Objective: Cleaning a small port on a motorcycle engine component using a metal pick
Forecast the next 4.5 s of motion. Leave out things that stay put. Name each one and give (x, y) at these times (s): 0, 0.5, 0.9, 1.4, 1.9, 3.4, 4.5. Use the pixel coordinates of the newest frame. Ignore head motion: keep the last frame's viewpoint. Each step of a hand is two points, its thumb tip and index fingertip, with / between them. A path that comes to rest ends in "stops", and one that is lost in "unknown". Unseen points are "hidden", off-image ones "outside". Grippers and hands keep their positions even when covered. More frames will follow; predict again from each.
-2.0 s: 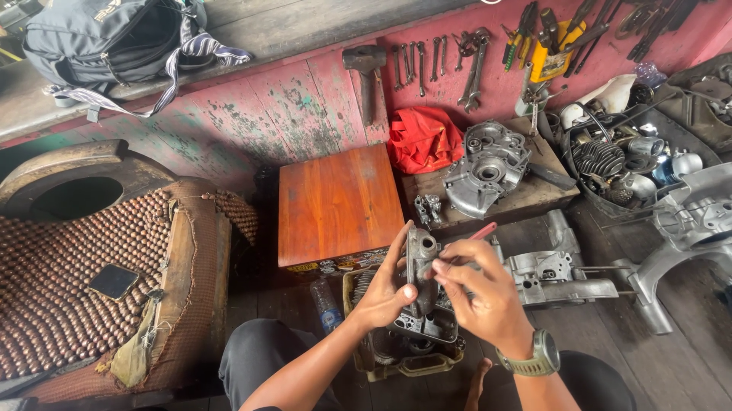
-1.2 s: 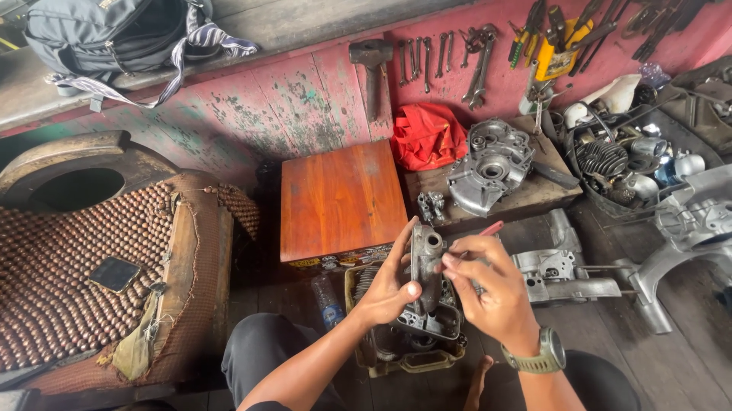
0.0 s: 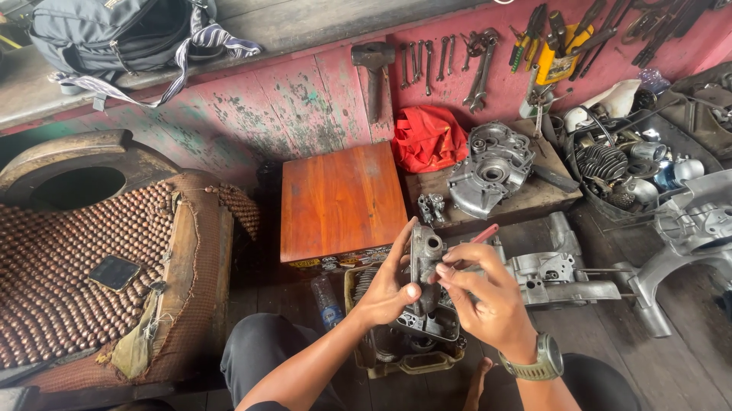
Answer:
grey metal engine cover: (426, 268) (424, 267) (423, 270) (422, 270) (417, 272) (405, 273) (387, 241)
red-handled metal pick: (464, 251) (463, 251) (472, 246) (470, 247) (464, 250) (445, 263) (430, 219)
left hand: (415, 290)/(416, 218) (411, 288)/(415, 219) (409, 289)/(414, 221) (409, 290)/(415, 223) (402, 290)/(408, 226) (391, 282)/(402, 227) (375, 273)/(377, 188)
right hand: (449, 279)/(441, 271) (444, 279)/(441, 271) (456, 269)/(449, 262) (447, 271)/(445, 264) (440, 273)/(446, 277) (428, 284)/(424, 280) (416, 239)/(408, 241)

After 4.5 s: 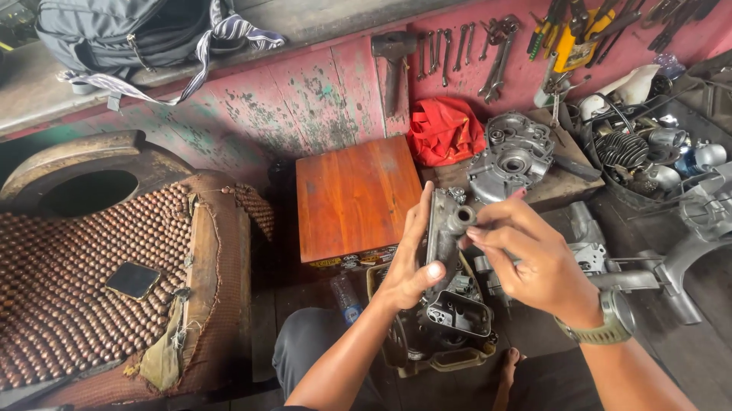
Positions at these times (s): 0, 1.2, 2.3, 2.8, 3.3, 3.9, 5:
red-handled metal pick: (493, 216) (490, 221) (481, 239) (482, 237) (488, 235) (488, 239) (489, 240)
left hand: (442, 275)/(427, 184) (438, 260)/(427, 190) (434, 269)/(425, 198) (433, 267)/(424, 200) (435, 269)/(428, 198) (437, 267)/(431, 200) (438, 274)/(432, 201)
right hand: (478, 237)/(470, 239) (474, 235)/(466, 240) (465, 256)/(459, 261) (463, 253)/(459, 257) (473, 243)/(470, 250) (469, 254)/(464, 260) (473, 251)/(466, 250)

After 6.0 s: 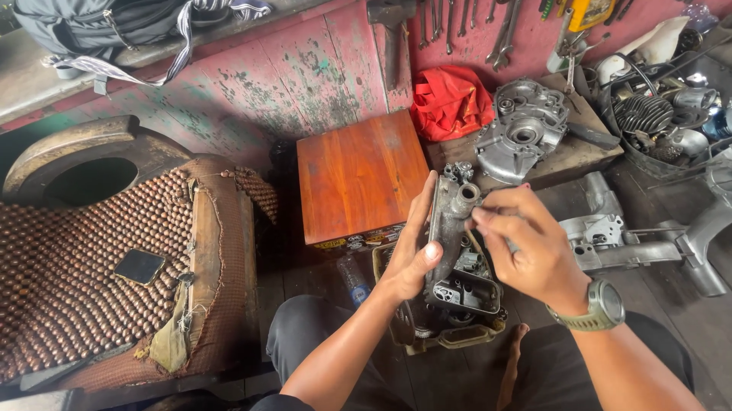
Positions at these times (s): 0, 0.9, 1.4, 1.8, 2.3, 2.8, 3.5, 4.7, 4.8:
red-handled metal pick: (498, 205) (497, 210) (503, 203) (494, 216) (494, 218) (499, 211) (496, 217) (496, 213) (492, 224)
left hand: (437, 250)/(430, 172) (437, 251)/(433, 172) (440, 253)/(435, 174) (440, 252)/(435, 173) (439, 253)/(436, 176) (439, 253)/(437, 175) (437, 248)/(436, 176) (427, 233)/(465, 192) (428, 235)/(465, 195)
right hand: (484, 221)/(470, 215) (483, 226)/(476, 232) (489, 219)/(480, 218) (478, 241)/(470, 241) (480, 238)/(474, 241) (485, 226)/(477, 226) (477, 240)/(472, 244) (481, 228)/(472, 229) (476, 238)/(466, 240)

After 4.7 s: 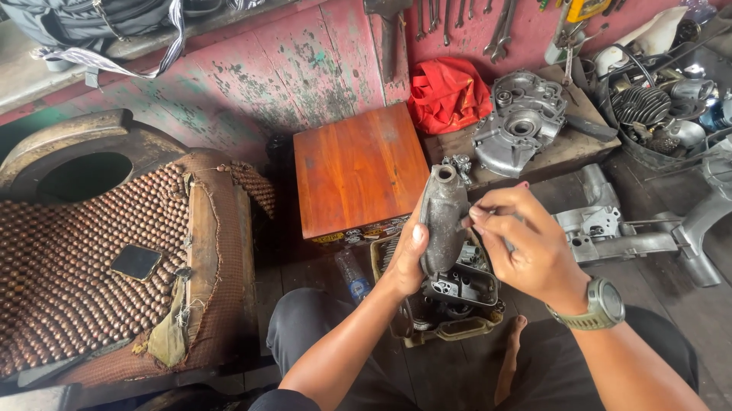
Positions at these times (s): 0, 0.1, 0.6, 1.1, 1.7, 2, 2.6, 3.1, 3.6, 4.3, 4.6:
red-handled metal pick: (494, 204) (490, 215) (491, 210) (488, 215) (493, 213) (489, 213) (486, 218) (484, 219) (492, 210) (489, 219) (486, 219)
left hand: (425, 225)/(463, 183) (426, 227)/(463, 187) (427, 226)/(445, 162) (422, 226)/(459, 184) (425, 224)/(463, 186) (422, 226)/(464, 189) (426, 229)/(463, 187) (423, 229)/(462, 197) (425, 227)/(466, 189) (425, 229)/(465, 197) (428, 230)/(464, 184)
right hand: (479, 219)/(470, 221) (474, 229)/(464, 231) (478, 222)/(469, 217) (474, 229)/(467, 225) (478, 225)/(472, 219) (476, 227)/(469, 220) (473, 234)/(466, 224) (476, 231)/(464, 223) (483, 224)/(473, 217) (476, 239)/(463, 232) (476, 238)/(464, 230)

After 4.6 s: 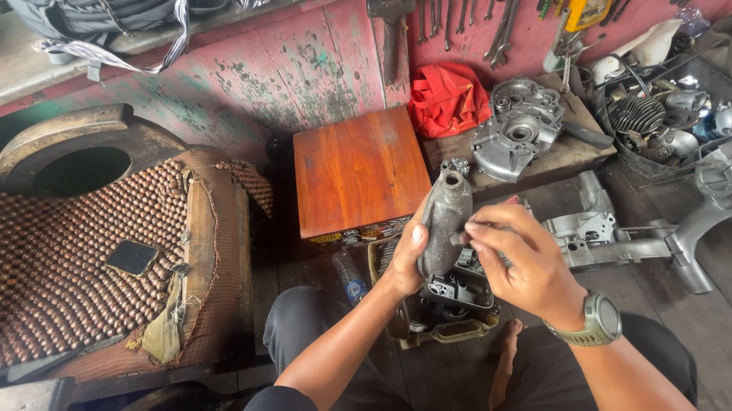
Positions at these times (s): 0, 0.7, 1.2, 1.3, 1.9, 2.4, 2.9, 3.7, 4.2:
left hand: (428, 228)/(464, 185) (429, 225)/(463, 192) (422, 218)/(465, 205) (424, 220)/(466, 206) (427, 228)/(465, 212) (428, 231)/(462, 203) (431, 230)/(462, 199) stops
right hand: (476, 238)/(464, 230) (483, 217)/(473, 211) (478, 224)/(463, 219) (478, 228)/(465, 220) (476, 236)/(464, 230) (480, 228)/(470, 218) stops

